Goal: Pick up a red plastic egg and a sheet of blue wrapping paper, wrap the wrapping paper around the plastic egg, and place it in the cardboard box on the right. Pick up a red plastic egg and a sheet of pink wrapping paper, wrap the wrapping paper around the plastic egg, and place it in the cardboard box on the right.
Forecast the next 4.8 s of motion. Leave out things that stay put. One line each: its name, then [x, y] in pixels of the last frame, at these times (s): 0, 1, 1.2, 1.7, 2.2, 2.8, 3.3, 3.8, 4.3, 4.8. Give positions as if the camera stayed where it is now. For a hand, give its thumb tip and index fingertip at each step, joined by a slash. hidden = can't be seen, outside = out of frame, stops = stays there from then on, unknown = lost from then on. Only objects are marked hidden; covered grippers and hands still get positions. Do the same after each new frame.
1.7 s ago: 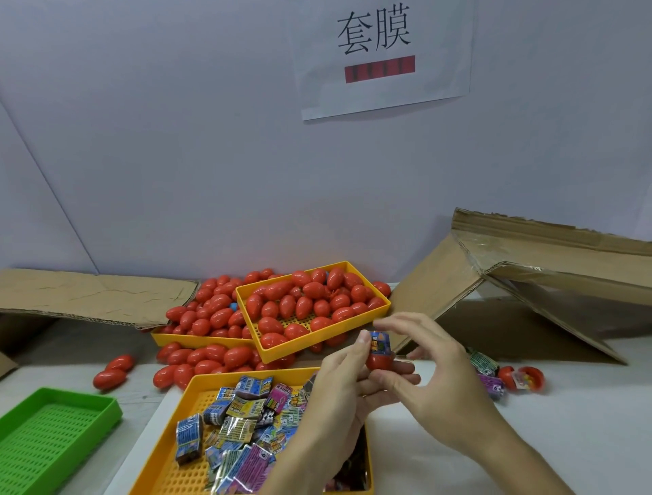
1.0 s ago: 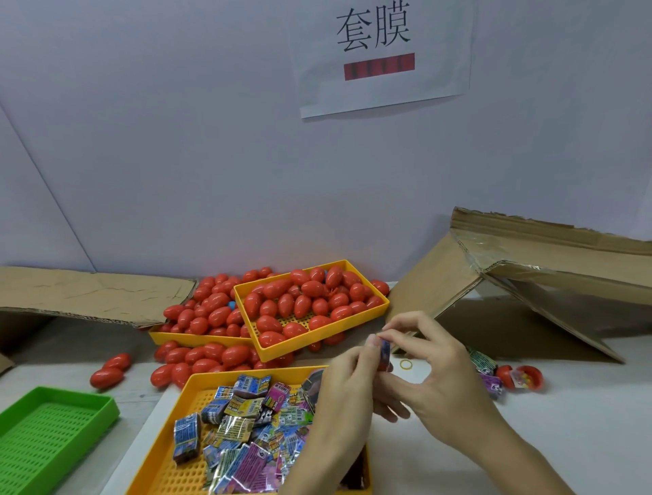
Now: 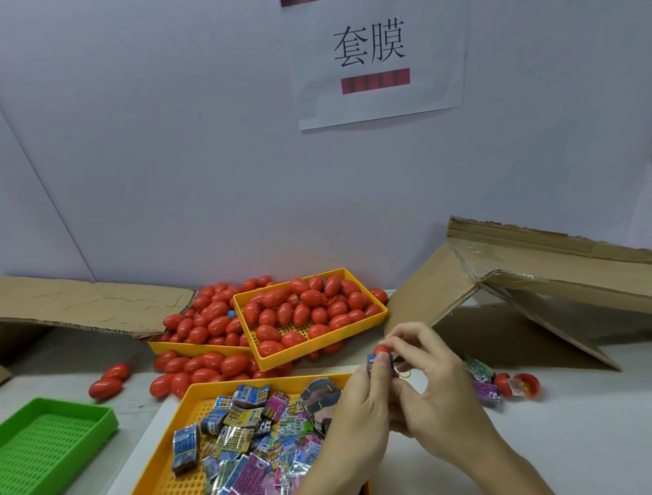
red plastic egg with blue wrapper: [381, 360] [380, 354] [372, 353] [457, 257] [627, 265] hidden hidden hidden hidden hidden
red plastic egg: hidden hidden hidden hidden hidden hidden [383, 369] [391, 382] [396, 397] [386, 408]
pink wrapper sleeve: hidden hidden hidden hidden hidden hidden [274, 407] [273, 413] [298, 346] [361, 379]
left hand: [392, 356]/[414, 365] [375, 345]/[398, 356] [382, 347]/[374, 351] [461, 233]/[450, 261] [365, 283]/[365, 284] [325, 287]/[319, 277] [386, 375]/[380, 335] [281, 403]/[281, 390] [303, 346]/[300, 335] [375, 383]/[361, 368]
right hand: [383, 374]/[373, 347] [382, 364]/[369, 331] [379, 365]/[365, 331] [401, 356]/[394, 346] [403, 372]/[387, 356] [400, 369]/[384, 354] [387, 364]/[383, 352] [387, 381]/[388, 369] [388, 395]/[382, 371] [366, 377]/[357, 380]

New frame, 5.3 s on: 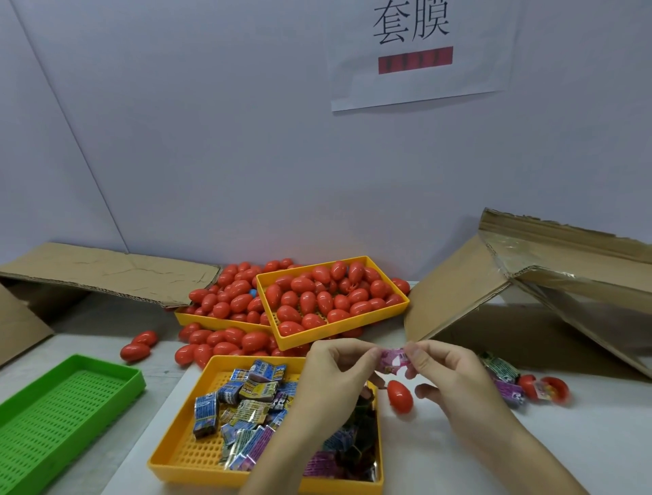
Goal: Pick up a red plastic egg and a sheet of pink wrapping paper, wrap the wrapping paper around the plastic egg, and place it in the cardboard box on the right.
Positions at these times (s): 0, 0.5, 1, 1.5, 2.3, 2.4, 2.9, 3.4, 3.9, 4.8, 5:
red plastic egg: [399, 397] [399, 397] [399, 397] [399, 397] [399, 397] [399, 397] [399, 397] [399, 397] [399, 397] [409, 367] [410, 362]
pink wrapper sleeve: [393, 359] [398, 371] [389, 361] [387, 360] [392, 363] [395, 360] [405, 352] [405, 363] [409, 359] [436, 352] [441, 346]
left hand: [377, 347]/[392, 353] [396, 367]/[405, 350] [389, 358]/[391, 339] [387, 355]/[391, 357] [382, 354]/[383, 349] [385, 354]/[388, 350] [398, 348]/[396, 349] [390, 363]/[392, 362] [394, 364]/[396, 359] [418, 374]/[390, 367] [423, 359]/[409, 346]
right hand: [407, 346]/[387, 354] [400, 351]/[382, 369] [395, 361]/[385, 369] [394, 366]/[389, 370] [398, 359]/[395, 369] [400, 357]/[394, 366] [410, 354]/[397, 360] [407, 346]/[396, 359] [415, 350]/[397, 349] [436, 347]/[428, 351] [442, 342]/[434, 345]

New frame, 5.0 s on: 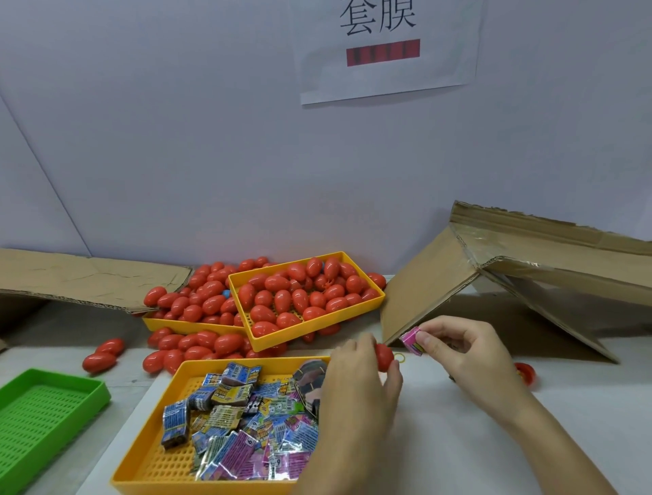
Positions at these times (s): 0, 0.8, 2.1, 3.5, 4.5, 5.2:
red plastic egg: [382, 357] [377, 343] [388, 350] [381, 335] [379, 337] [383, 344]
pink wrapper sleeve: [413, 340] [406, 331] [399, 338] [392, 329] [391, 326] [397, 332]
left hand: [397, 352]/[384, 340] [391, 340]/[377, 329] [390, 352]/[390, 332] [384, 342]/[377, 317] [386, 344]/[377, 316] [394, 352]/[386, 321]
right hand: [415, 335]/[407, 339] [415, 332]/[405, 325] [411, 343]/[400, 332] [393, 343]/[394, 304] [396, 337]/[390, 316] [393, 344]/[386, 320]

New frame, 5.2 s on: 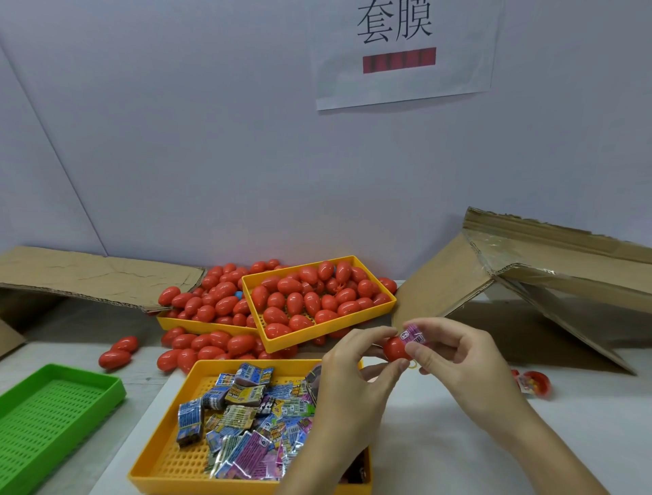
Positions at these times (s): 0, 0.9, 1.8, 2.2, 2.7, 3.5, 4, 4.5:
red plastic egg: [398, 348] [388, 338] [399, 340] [394, 346] [392, 345] [390, 350] [396, 345] [396, 343]
pink wrapper sleeve: [412, 337] [395, 328] [400, 328] [395, 338] [392, 341] [388, 352] [397, 347] [397, 346]
left hand: [408, 357]/[400, 326] [388, 338]/[388, 329] [386, 327]/[402, 342] [396, 334]/[412, 343] [403, 338]/[405, 340] [405, 347]/[408, 363] [393, 332]/[415, 351] [385, 328]/[413, 349]
right hand: [408, 349]/[401, 324] [396, 343]/[389, 332] [387, 361]/[396, 322] [386, 363]/[392, 330] [385, 362]/[391, 331] [387, 361]/[394, 339] [385, 363]/[389, 328] [385, 357]/[391, 322]

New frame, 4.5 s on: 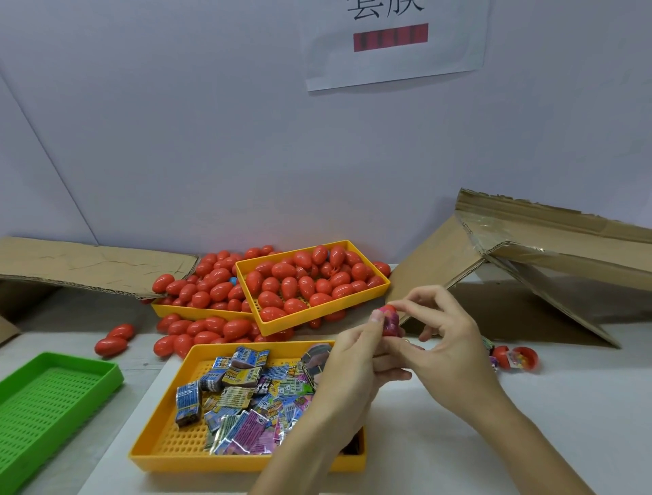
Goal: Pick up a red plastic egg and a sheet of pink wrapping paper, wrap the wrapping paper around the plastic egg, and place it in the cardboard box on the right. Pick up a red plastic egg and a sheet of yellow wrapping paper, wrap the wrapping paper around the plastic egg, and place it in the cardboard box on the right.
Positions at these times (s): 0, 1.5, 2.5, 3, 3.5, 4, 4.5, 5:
red plastic egg: [389, 322] [475, 221] hidden hidden hidden hidden hidden hidden
yellow wrapper sleeve: hidden hidden hidden hidden hidden [332, 330] [363, 352] [379, 338]
left hand: [378, 307]/[405, 327] [496, 203]/[471, 216] [287, 300]/[303, 311] [261, 308]/[260, 337] [303, 373]/[294, 365] [328, 319]/[334, 320] [364, 330]/[359, 339] [314, 363]/[289, 359]
right hand: [378, 335]/[383, 301] [406, 328]/[405, 316] [395, 346]/[382, 340] [387, 351]/[372, 348] [387, 351]/[372, 348] [382, 338]/[366, 334] [363, 339]/[354, 339] [382, 330]/[376, 331]

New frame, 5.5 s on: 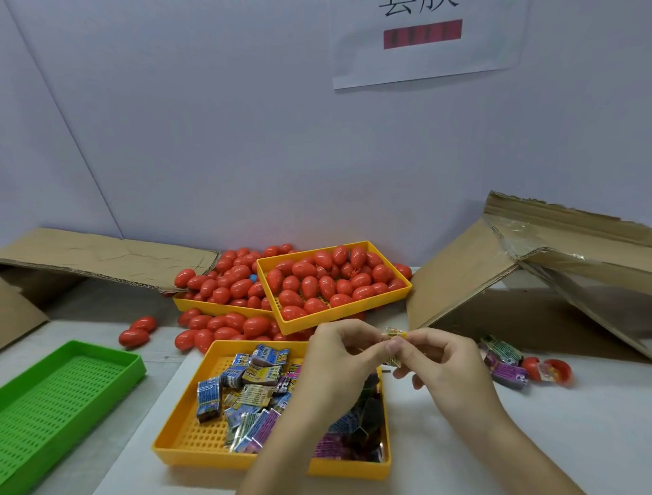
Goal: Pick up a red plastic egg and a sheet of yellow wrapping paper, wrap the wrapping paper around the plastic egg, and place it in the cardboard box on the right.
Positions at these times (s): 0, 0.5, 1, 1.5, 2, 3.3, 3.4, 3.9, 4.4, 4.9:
yellow wrapper sleeve: [393, 346] [389, 343] [379, 331] [396, 330] [399, 330] [413, 330] [411, 337] [405, 345] [402, 340] [416, 340]
left hand: [402, 337]/[396, 345] [382, 329]/[385, 339] [377, 321]/[388, 336] [397, 330]/[404, 336] [396, 319]/[408, 319] [403, 330]/[414, 319] [407, 333]/[406, 321] [403, 339]/[406, 334] [398, 331]/[399, 330] [335, 284]/[339, 280]
right hand: [396, 341]/[385, 340] [397, 338]/[390, 341] [396, 336]/[389, 335] [402, 333]/[391, 336] [406, 338]/[404, 343] [416, 327]/[398, 330] [410, 331]/[395, 339] [408, 332]/[396, 346] [409, 335]/[395, 340] [415, 339]/[418, 349]

